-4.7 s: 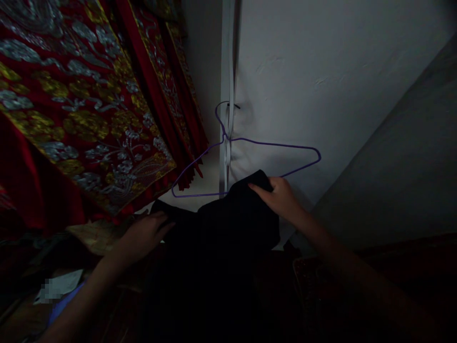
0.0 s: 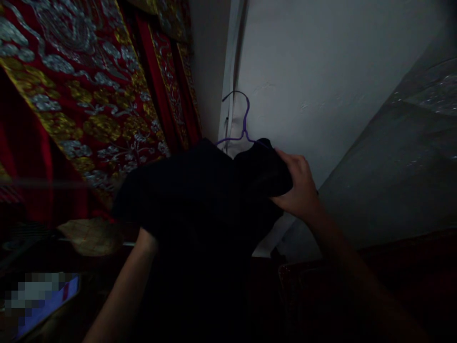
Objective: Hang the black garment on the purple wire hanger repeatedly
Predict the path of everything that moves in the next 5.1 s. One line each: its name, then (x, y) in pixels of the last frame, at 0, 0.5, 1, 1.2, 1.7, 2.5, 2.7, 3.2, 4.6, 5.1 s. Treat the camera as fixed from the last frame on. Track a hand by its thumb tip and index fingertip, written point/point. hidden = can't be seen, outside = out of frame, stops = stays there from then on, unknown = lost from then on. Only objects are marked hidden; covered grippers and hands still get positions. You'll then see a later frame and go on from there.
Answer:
black garment: (207, 219) (222, 218) (211, 219) (212, 224) (211, 228) (210, 225) (213, 226) (212, 226) (229, 220) (219, 221)
purple wire hanger: (243, 141) (244, 139) (227, 150) (228, 152) stops
left hand: (157, 192)/(161, 183) (124, 192)/(145, 192) (221, 229)/(213, 220) (210, 209)/(205, 210) (197, 228)/(197, 242) (205, 259)/(207, 251) (214, 266)/(216, 257) (215, 261)/(219, 263) (230, 184)/(235, 173) (201, 155)/(202, 159)
right hand: (269, 190)/(275, 151) (267, 183)/(274, 149) (246, 200)/(258, 165) (246, 201)/(258, 165) (228, 248)/(228, 242) (218, 255)/(214, 269) (215, 257)/(211, 272) (219, 240)/(211, 251) (240, 182)/(235, 196) (228, 199)/(223, 207)

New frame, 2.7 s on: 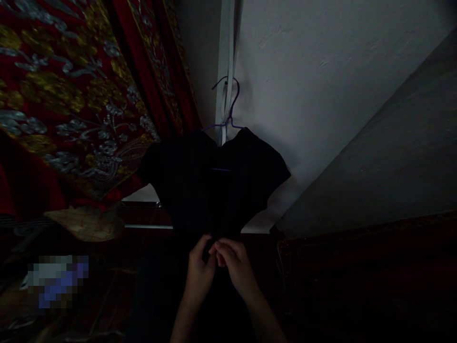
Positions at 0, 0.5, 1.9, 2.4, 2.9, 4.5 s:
black garment: (213, 210) (212, 210) (229, 206) (219, 206) (212, 210) (196, 258)
left hand: (215, 249)/(217, 240) (216, 244)/(220, 245) (230, 164)/(236, 150) (192, 128)/(194, 133) (171, 180)/(173, 185) (174, 194)/(166, 206)
right hand: (216, 241)/(212, 256) (219, 225)/(211, 235) (242, 161)/(236, 178) (228, 181)/(223, 190) (226, 218)/(220, 231) (172, 199)/(152, 214)

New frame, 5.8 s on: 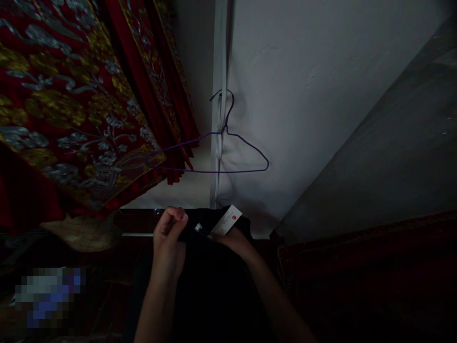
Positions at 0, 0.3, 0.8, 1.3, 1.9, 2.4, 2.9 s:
black garment: (213, 267) (216, 262) (228, 268) (215, 279) (199, 255) (215, 240) (221, 236)
purple wire hanger: (220, 148) (220, 148) (220, 148) (220, 148) (220, 148) (220, 148) (234, 147)
left hand: (187, 215)/(178, 223) (179, 216)/(168, 223) (201, 217)/(192, 225) (222, 229)/(228, 226) (186, 221)/(188, 223) (172, 200)/(173, 201) (184, 153)/(195, 148)
right hand: (210, 237)/(211, 227) (228, 226)/(227, 225) (237, 219)/(234, 223) (227, 253)/(226, 243) (229, 169)/(225, 172) (258, 176)/(258, 181) (263, 181)/(267, 162)

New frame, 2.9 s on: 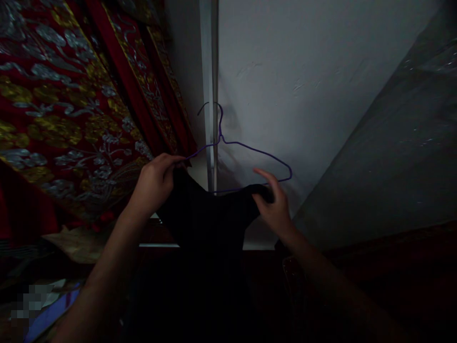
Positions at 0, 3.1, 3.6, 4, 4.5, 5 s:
black garment: (211, 248) (178, 272) (199, 230) (201, 234) (188, 237) (181, 233)
purple wire hanger: (223, 157) (97, 240) (192, 167) (210, 153) (202, 151) (202, 151)
left hand: (174, 165)/(186, 159) (108, 275)/(127, 264) unknown
right hand: (254, 190)/(257, 171) (239, 204)/(237, 194) (271, 145)/(269, 148) (282, 187)/(278, 187) (221, 241)/(216, 243) (210, 237)/(211, 246)

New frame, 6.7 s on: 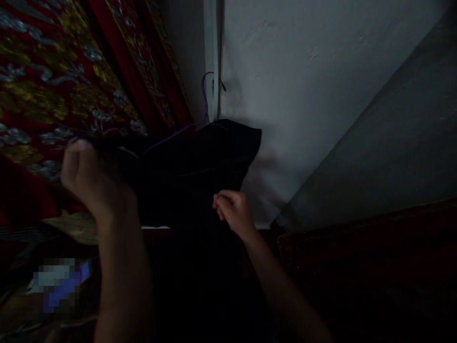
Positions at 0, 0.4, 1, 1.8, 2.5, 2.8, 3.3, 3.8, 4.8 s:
black garment: (189, 210) (205, 225) (215, 252) (222, 264) (204, 236) (204, 233) (202, 235) (206, 237) (236, 209)
purple wire hanger: (204, 129) (204, 129) (204, 129) (204, 129) (204, 129) (204, 129) (204, 129) (217, 141) (206, 127)
right hand: (212, 196)/(213, 208) (220, 233)/(220, 248) (229, 219)/(228, 214) (247, 212)/(237, 216) (232, 171)/(240, 179) (228, 175)/(235, 183) (239, 178)/(242, 183) (232, 180)/(236, 186) unknown

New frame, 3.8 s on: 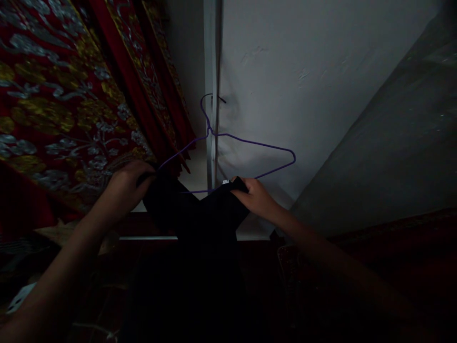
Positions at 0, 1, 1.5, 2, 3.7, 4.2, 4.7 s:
black garment: (204, 248) (234, 219) (229, 218) (230, 221) (202, 232) (207, 210) (198, 220)
purple wire hanger: (216, 152) (205, 139) (206, 140) (202, 139) (236, 149) (222, 130) (217, 139)
left hand: (153, 177)/(157, 175) (179, 146)/(182, 133) (173, 150)/(174, 155) (166, 150)/(166, 148) unknown

